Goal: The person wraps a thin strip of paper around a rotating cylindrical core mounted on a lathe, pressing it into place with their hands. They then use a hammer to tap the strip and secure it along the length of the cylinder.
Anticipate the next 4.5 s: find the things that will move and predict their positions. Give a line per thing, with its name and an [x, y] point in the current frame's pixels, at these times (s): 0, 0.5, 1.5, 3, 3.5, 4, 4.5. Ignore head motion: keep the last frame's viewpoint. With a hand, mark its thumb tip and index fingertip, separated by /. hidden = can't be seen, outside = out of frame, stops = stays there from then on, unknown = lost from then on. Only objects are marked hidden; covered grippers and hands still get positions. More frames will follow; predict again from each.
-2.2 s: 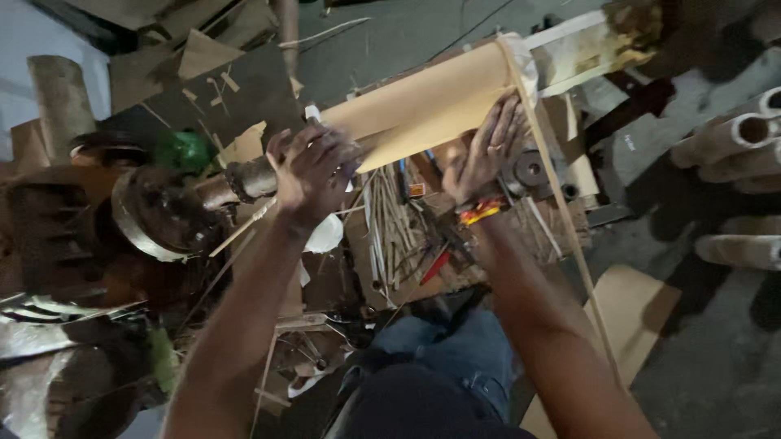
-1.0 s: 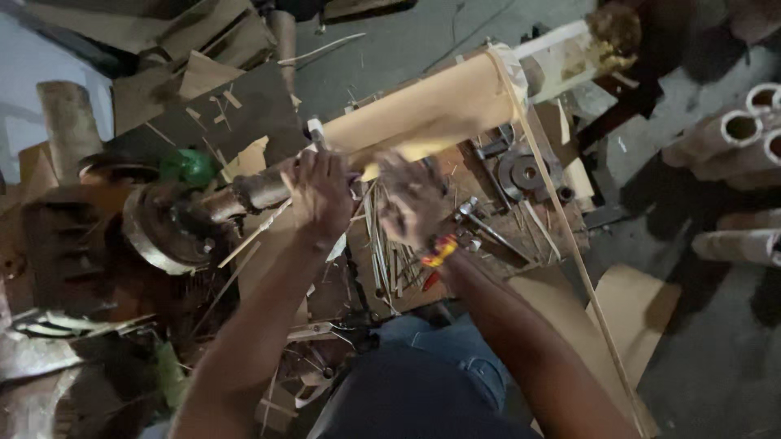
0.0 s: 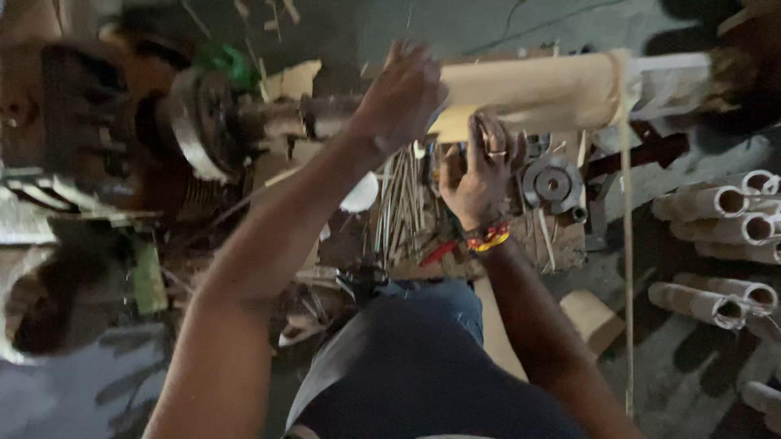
paper-wrapped cylindrical core: [525, 95] [528, 100] [519, 105] [510, 94] [501, 92] stops
left hand: [438, 103]/[429, 99] [440, 107]/[433, 104] [428, 104]/[416, 105] [405, 128]/[409, 113] [409, 138]/[409, 113] [412, 132]/[409, 111] [418, 145]/[416, 105]
right hand: [452, 152]/[472, 117] [355, 218]/[348, 174] [457, 147]/[484, 114] [447, 162]/[453, 120] [434, 154]/[432, 122] [417, 168]/[429, 124] [424, 160]/[465, 129]

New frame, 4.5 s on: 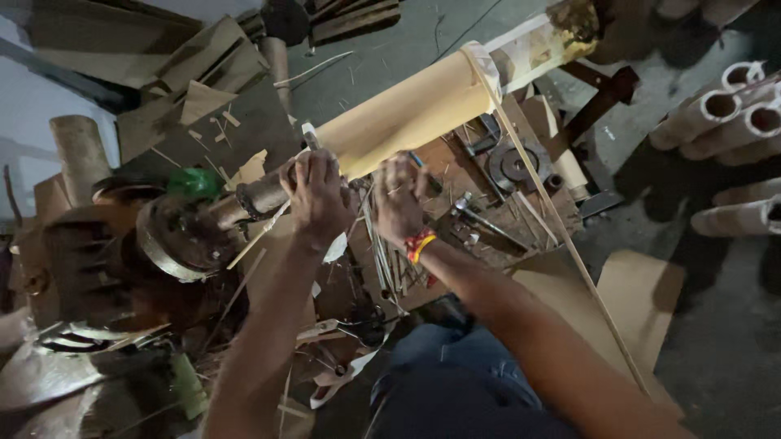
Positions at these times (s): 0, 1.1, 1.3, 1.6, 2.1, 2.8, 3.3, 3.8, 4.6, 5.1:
long thin paper strip: [549, 207] [549, 207] [549, 207] [549, 207] [549, 207] [520, 174] [538, 172] [531, 173] [508, 140] [532, 168]
paper-wrapped cylindrical core: [405, 113] [403, 116] [404, 118] [404, 114] [389, 126] [392, 128] [387, 119] [382, 121] [388, 111] [390, 104]
left hand: [349, 190]/[333, 159] [336, 191]/[327, 161] [339, 188]/[329, 158] [337, 188]/[328, 159] [343, 188]/[331, 165] [467, 78]/[453, 62] [466, 75]/[454, 57] [448, 64]/[453, 46] [461, 93]/[459, 61] [465, 218]/[453, 194]
right hand: [377, 198]/[392, 160] [363, 198]/[348, 187] [398, 182]/[398, 154] [379, 196]/[382, 159] [491, 223]/[498, 203] [529, 209]/[518, 219] [540, 200]/[527, 210] [531, 190]/[520, 197] [503, 140]/[491, 154] [533, 207]/[526, 214]

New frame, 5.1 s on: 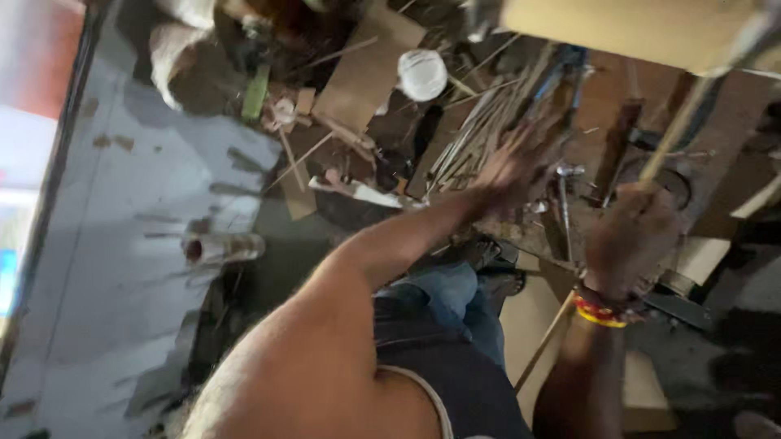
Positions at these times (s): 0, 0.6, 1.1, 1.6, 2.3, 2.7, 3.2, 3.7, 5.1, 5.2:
long thin paper strip: [659, 159] [641, 179] [652, 144] [646, 149] [658, 156] [665, 144] [697, 98] [687, 102] [674, 89] [672, 87]
metal hammer: [564, 205] [564, 205] [554, 189] [522, 154] outside outside outside outside outside outside
left hand: [544, 171]/[557, 138] [512, 206]/[506, 201] [567, 189]/[552, 187] [518, 124]/[542, 131] outside outside outside outside outside outside
right hand: [615, 203]/[601, 206] [630, 217]/[610, 231] [616, 218]/[591, 225] [597, 214]/[582, 225] [613, 195]/[595, 196] [634, 167]/[616, 170] [663, 120]/[640, 131] [642, 121]/[625, 135] [655, 93]/[632, 109] [653, 94]/[631, 109]

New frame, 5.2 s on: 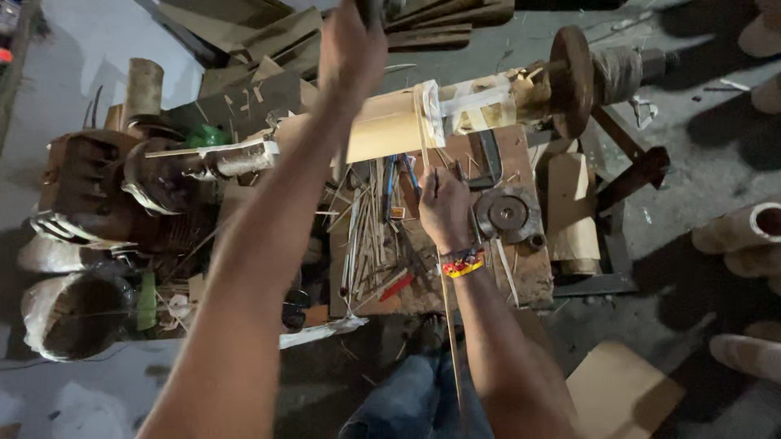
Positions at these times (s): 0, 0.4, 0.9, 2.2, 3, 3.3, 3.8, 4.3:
long thin paper strip: [427, 168] [425, 164] [431, 159] [432, 194] [428, 183] [429, 192] [427, 188] [424, 195]
metal hammer: [366, 18] [397, 64] [398, 103] [394, 258] [376, 257] stops
paper-wrapped cylindrical core: [364, 129] [364, 129] [364, 129] [364, 129] [324, 154] stops
left hand: [393, 22]/[385, 25] [398, 64]/[389, 56] [409, 109]/[395, 106] [408, 265]/[405, 257] [408, 128]/[412, 97] [410, 127]/[411, 98] [413, 130]/[410, 102] [407, 147]/[404, 116]
right hand: [430, 171]/[427, 184] [432, 168]/[427, 179] [434, 166]/[430, 166] [433, 194]/[430, 212] [431, 199]/[428, 216] [433, 207]/[427, 220] [430, 196]/[428, 209] [425, 206]/[423, 220]

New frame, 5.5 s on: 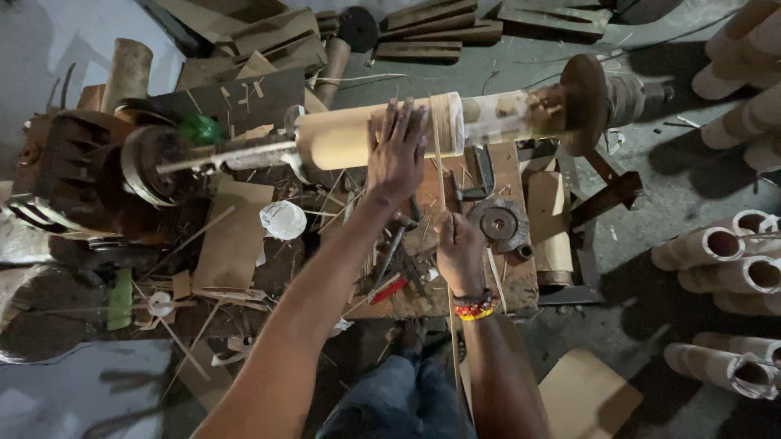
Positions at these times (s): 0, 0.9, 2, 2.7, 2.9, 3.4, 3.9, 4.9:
long thin paper strip: [442, 201] [441, 201] [441, 206] [435, 203] [428, 198] [421, 199] [427, 235] [427, 235]
left hand: [423, 140]/[425, 109] [415, 153]/[418, 118] [413, 144]/[416, 109] [414, 158]/[415, 121] [413, 162]/[413, 126] [410, 162]/[410, 124] [413, 170]/[406, 119] [411, 176]/[407, 118]
right hand: [447, 216]/[440, 229] [442, 215]/[440, 227] [445, 219]/[438, 228] [435, 213]/[434, 227] [430, 208]/[428, 226] [428, 211]/[421, 225] [499, 160]/[512, 158] [501, 155]/[511, 158]

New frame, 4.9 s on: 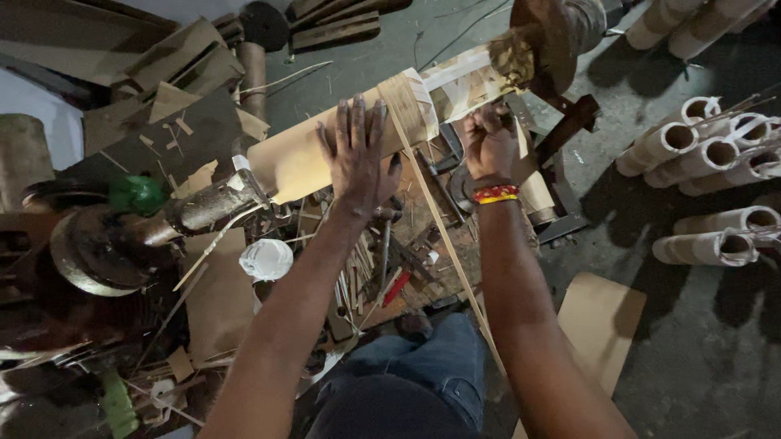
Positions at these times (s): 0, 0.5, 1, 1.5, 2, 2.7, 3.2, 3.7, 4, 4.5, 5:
long thin paper strip: [442, 232] [442, 232] [442, 232] [442, 232] [442, 232] [442, 232] [423, 201] [434, 191] [433, 180] [460, 257] [451, 255]
left hand: [400, 164]/[378, 102] [398, 164]/[377, 101] [402, 162]/[380, 101] [410, 158]/[392, 146] [433, 161]/[426, 158] [450, 154]/[445, 155] [406, 161]/[405, 159] [399, 146]/[399, 144] [398, 142]/[398, 134] [392, 123]/[390, 132] [389, 109]/[384, 112]
right hand: [488, 110]/[499, 110] [492, 110]/[491, 108] [490, 115]/[487, 116] [424, 170]/[429, 161] [441, 175]/[441, 176] [454, 134]/[463, 133] [420, 201]/[412, 213] [428, 186]/[420, 201] [427, 175]/[423, 190] [403, 152]/[417, 132] [413, 133]/[416, 146]

